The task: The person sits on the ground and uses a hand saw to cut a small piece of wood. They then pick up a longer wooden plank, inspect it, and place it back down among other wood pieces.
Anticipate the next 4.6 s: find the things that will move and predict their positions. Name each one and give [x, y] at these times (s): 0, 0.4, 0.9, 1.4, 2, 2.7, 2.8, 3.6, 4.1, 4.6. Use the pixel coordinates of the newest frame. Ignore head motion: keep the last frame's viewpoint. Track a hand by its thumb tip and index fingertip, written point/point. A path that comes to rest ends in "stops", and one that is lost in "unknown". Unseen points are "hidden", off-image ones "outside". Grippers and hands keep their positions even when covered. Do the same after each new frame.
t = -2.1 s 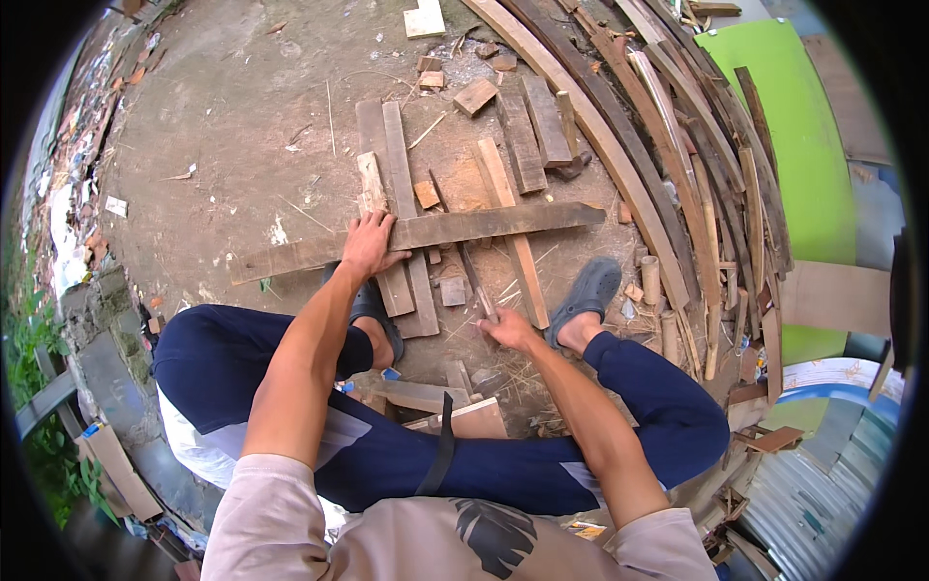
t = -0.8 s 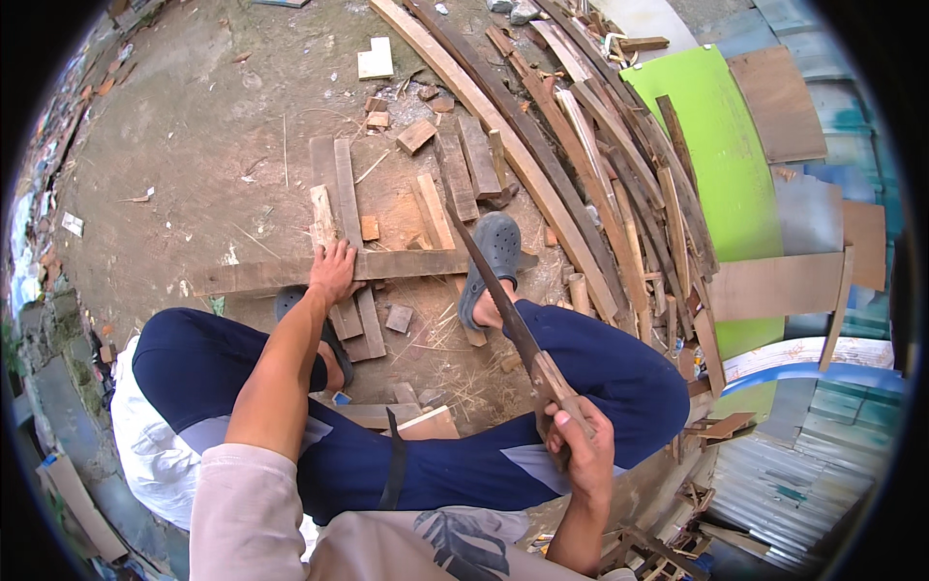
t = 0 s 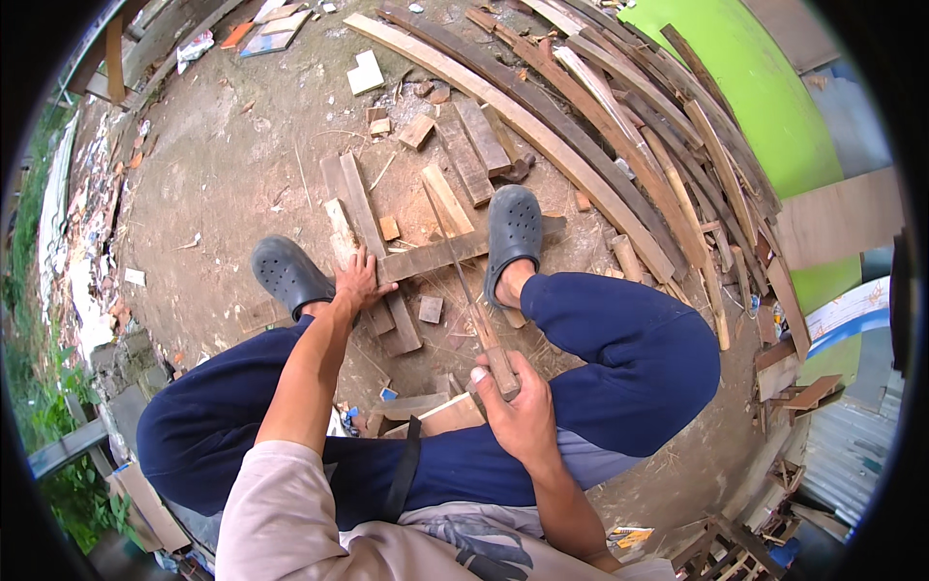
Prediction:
hand saw with wooden handle: [475, 308] [478, 305] [470, 288] [471, 297] [471, 287] [466, 292] [465, 295] [466, 297] [448, 319] [447, 305]
small orange wood block: [389, 228] [389, 228] [389, 228] [389, 227] [386, 201] [405, 204] [405, 204] [374, 103] [374, 90] hidden
small dark brown wood block: hidden hidden hidden hidden [377, 152] [375, 97] [375, 97] [375, 97] [375, 97] hidden
left hand: [398, 285]/[370, 254] [401, 268]/[374, 260] [406, 247]/[391, 251] [404, 259]/[399, 257] [366, 176]/[357, 179] [399, 227]/[390, 209] [407, 220]/[401, 196] [370, 156]/[351, 163] [399, 258]/[387, 263] [394, 257]/[386, 265]
right hand: [477, 372]/[484, 361] [486, 366]/[489, 360] [481, 361]/[486, 356] [475, 359]/[482, 354] [478, 356]/[484, 351] [474, 359]/[480, 354] [472, 359]/[480, 354] [471, 359]/[477, 354] [455, 379]/[468, 374] [448, 360]/[463, 355]

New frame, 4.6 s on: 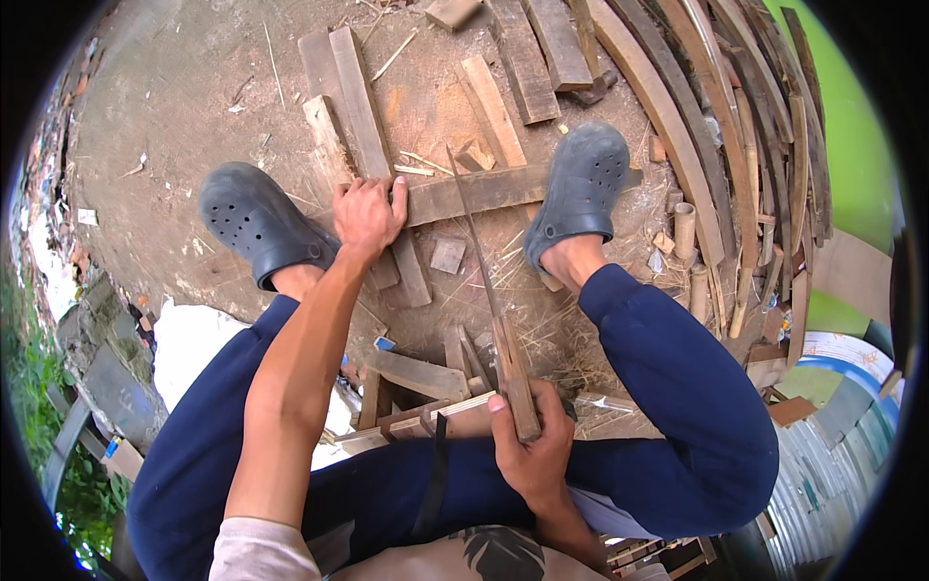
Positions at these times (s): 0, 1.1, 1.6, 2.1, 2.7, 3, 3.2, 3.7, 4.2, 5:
hand saw with wooden handle: [493, 308] [490, 324] [470, 338] [463, 327] [460, 318] [460, 303] [475, 312] [463, 328] [462, 319] [453, 346]
left hand: [403, 182]/[390, 187] [412, 179]/[392, 179] [420, 180]/[391, 184] stops
right hand: [493, 401]/[511, 388] [494, 404]/[518, 354] [485, 423]/[502, 378] [468, 407]/[487, 357] [465, 397]/[487, 335] [471, 389]/[489, 334] [486, 396]/[507, 345] [478, 413]/[499, 363] [475, 396]/[496, 345] [464, 416]/[480, 363]

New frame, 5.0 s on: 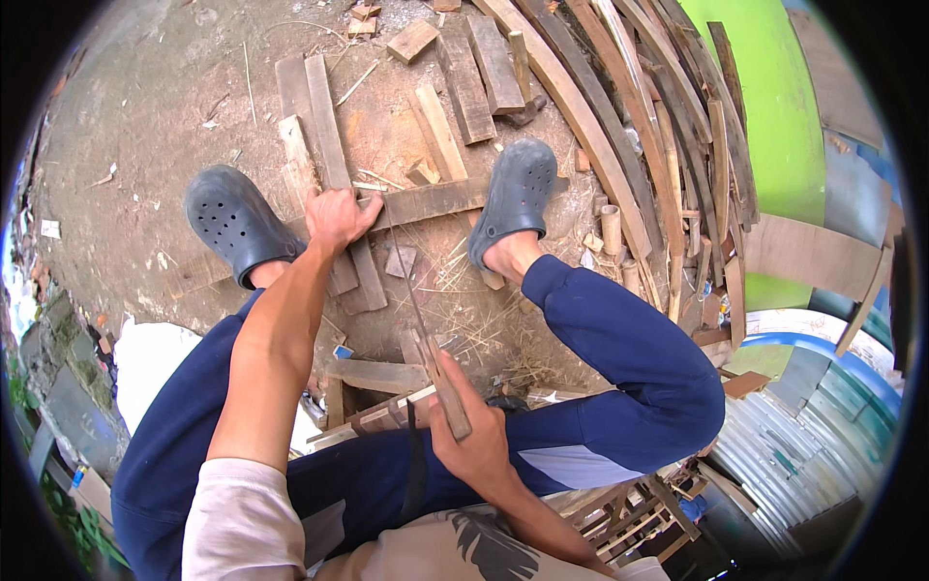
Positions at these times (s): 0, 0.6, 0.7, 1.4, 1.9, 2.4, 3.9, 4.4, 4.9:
hand saw with wooden handle: [420, 320] [402, 235] [412, 281] [395, 229] [407, 276] [431, 318] [424, 317] [417, 292] [400, 237]
left hand: [377, 197]/[347, 211] [379, 195]/[348, 212] [379, 196]/[347, 211] [366, 189]/[351, 209] [368, 189]/[353, 208] [366, 190]/[350, 189] [364, 189]/[345, 181] stops
right hand: [435, 383]/[445, 331] [421, 320]/[430, 271] [428, 350]/[436, 297] [425, 317]/[430, 266] [427, 352]/[432, 302] [445, 365]/[448, 315] [437, 366]/[443, 312] [430, 349]/[440, 294] [424, 329]/[430, 276]

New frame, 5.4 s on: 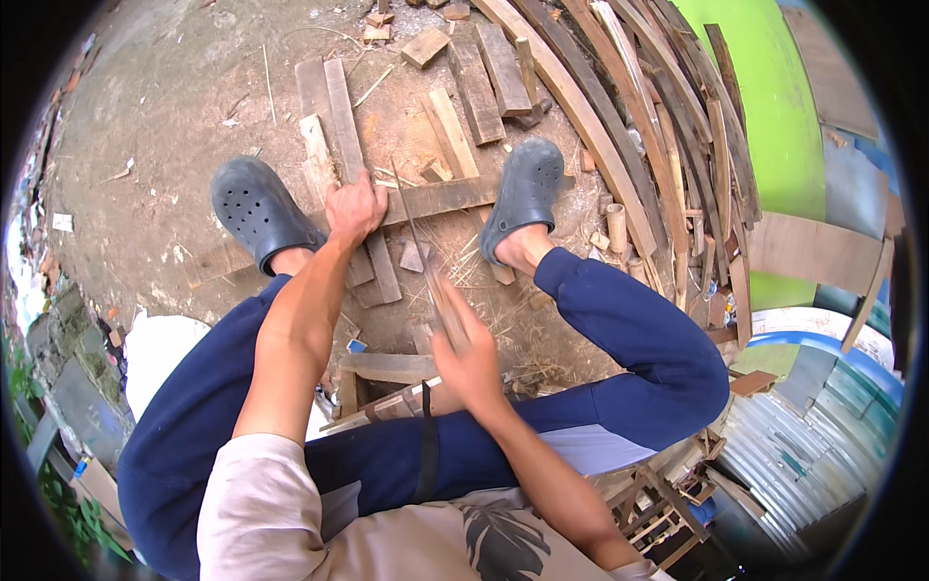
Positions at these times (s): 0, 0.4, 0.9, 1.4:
hand saw with wooden handle: [424, 259] [408, 302] [453, 327] [507, 299]
left hand: [380, 187]/[362, 181] [375, 181]/[361, 180] [378, 197]/[359, 175] [385, 216]/[352, 176]
right hand: [445, 336]/[451, 285] [397, 387]/[420, 320] [469, 398]/[483, 339] [509, 387]/[523, 325]

